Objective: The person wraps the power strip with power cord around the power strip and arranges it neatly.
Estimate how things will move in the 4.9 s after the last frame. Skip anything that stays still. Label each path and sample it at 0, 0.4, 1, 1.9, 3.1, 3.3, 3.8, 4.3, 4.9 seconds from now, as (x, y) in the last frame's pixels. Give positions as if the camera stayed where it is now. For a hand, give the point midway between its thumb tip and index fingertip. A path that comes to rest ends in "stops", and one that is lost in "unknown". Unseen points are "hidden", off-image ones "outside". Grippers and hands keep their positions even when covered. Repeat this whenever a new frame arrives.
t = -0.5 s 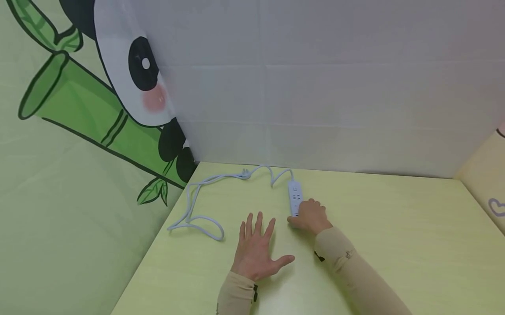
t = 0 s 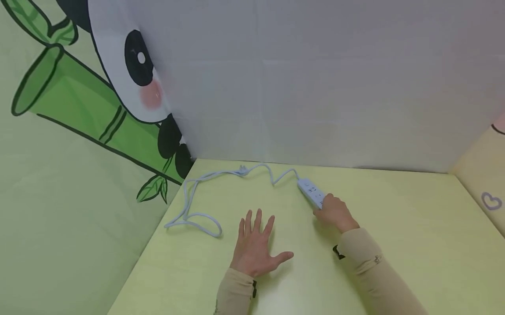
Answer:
white power strip with cord: (312, 193) (321, 195) (342, 196) (359, 215) (348, 211) (348, 211) (344, 222) (343, 225) (338, 234)
left hand: (275, 233) (274, 233) (274, 223) (274, 210) (278, 223) (280, 224) (282, 218) (288, 210) (286, 215)
right hand: (313, 207) (323, 207) (346, 210) (362, 230) (349, 224) (348, 224) (345, 232) (344, 234) (340, 244)

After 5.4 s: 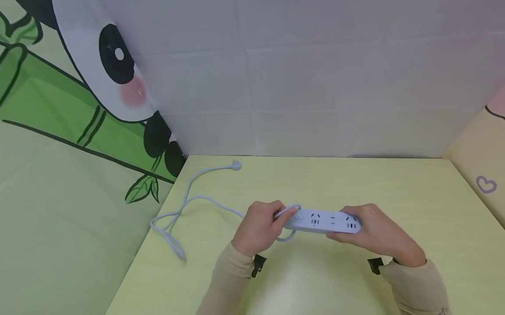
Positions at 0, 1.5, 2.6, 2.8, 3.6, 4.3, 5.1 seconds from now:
white power strip with cord: (323, 221) (344, 191) (348, 190) (347, 190) (342, 193) (338, 205) (332, 204)
left hand: (285, 216) (296, 227) (286, 226) (283, 225) (275, 220) (268, 210) (267, 220)
right hand: (323, 232) (342, 202) (347, 199) (347, 199) (342, 202) (339, 211) (331, 211)

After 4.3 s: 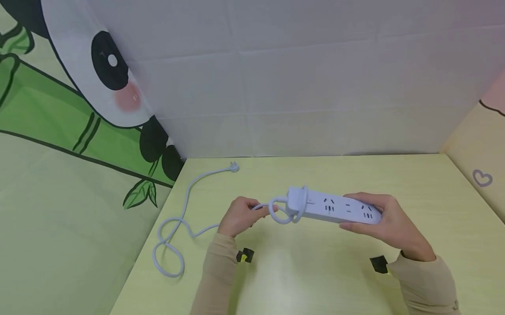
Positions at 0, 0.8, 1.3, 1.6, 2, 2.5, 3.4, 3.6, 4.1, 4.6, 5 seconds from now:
white power strip with cord: (334, 207) (327, 206) (323, 222) (323, 227) (322, 233) (320, 235) (323, 229) (323, 228) (324, 223) (324, 222) (322, 218)
left hand: (263, 213) (263, 223) (263, 218) (260, 217) (261, 213) (261, 209) (274, 207) (276, 209) (278, 215) (280, 223) (283, 226)
right hand: (334, 213) (326, 213) (322, 227) (322, 232) (321, 238) (320, 240) (322, 235) (323, 233) (324, 230) (324, 228) (323, 225)

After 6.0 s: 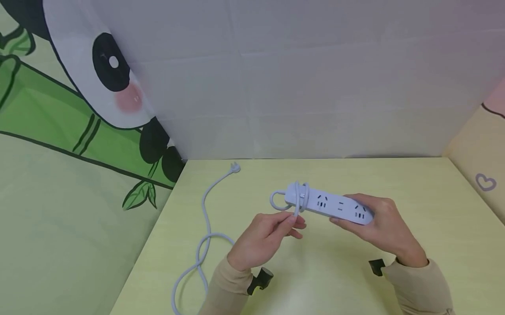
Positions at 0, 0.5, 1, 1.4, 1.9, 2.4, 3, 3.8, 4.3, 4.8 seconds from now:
white power strip with cord: (329, 204) (338, 196) (339, 197) (339, 197) (340, 198) (341, 200) (343, 202) (344, 207) (341, 216) (336, 225)
left hand: (293, 220) (299, 221) (299, 224) (299, 225) (293, 229) (287, 229) (283, 227) (280, 222) (279, 222) (275, 225)
right hand: (330, 212) (338, 207) (338, 207) (339, 207) (340, 207) (342, 209) (344, 210) (345, 215) (342, 222) (336, 230)

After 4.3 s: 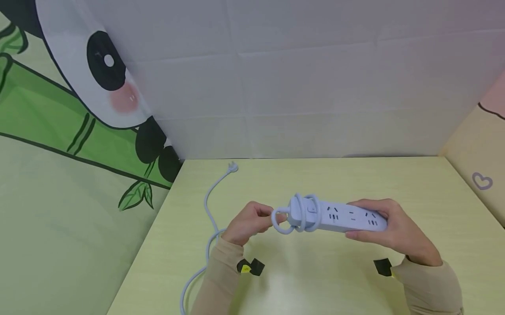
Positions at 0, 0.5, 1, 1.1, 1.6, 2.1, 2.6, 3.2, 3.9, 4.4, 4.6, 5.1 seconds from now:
white power strip with cord: (338, 216) (333, 225) (332, 227) (332, 228) (328, 235) (326, 242) (323, 248) (315, 247) (303, 235) (300, 230) (300, 228) (300, 225)
left hand: (275, 222) (272, 225) (272, 226) (272, 226) (273, 230) (275, 237) (279, 234) (274, 225) (264, 217) (256, 207) (254, 206) (254, 214)
right hand: (338, 222) (333, 230) (330, 233) (330, 235) (329, 241) (329, 247) (325, 253) (315, 254) (305, 242) (303, 237) (302, 234) (304, 231)

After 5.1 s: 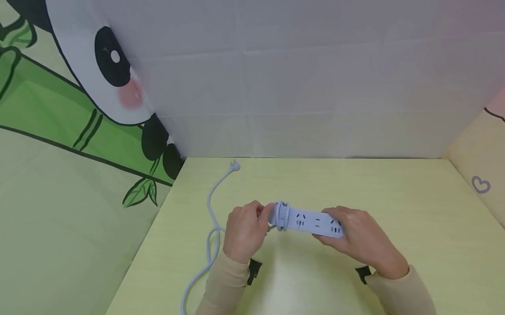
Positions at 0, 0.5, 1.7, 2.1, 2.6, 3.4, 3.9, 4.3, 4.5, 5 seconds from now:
white power strip with cord: (308, 221) (314, 214) (332, 197) (333, 196) (333, 196) (333, 197) (331, 197) (331, 197) (331, 197) (335, 195)
left hand: (262, 211) (268, 213) (282, 217) (289, 218) (293, 220) stops
right hand: (312, 227) (318, 221) (335, 208) (335, 207) (334, 207) (333, 209) (330, 209) (330, 208) (330, 208) (334, 205)

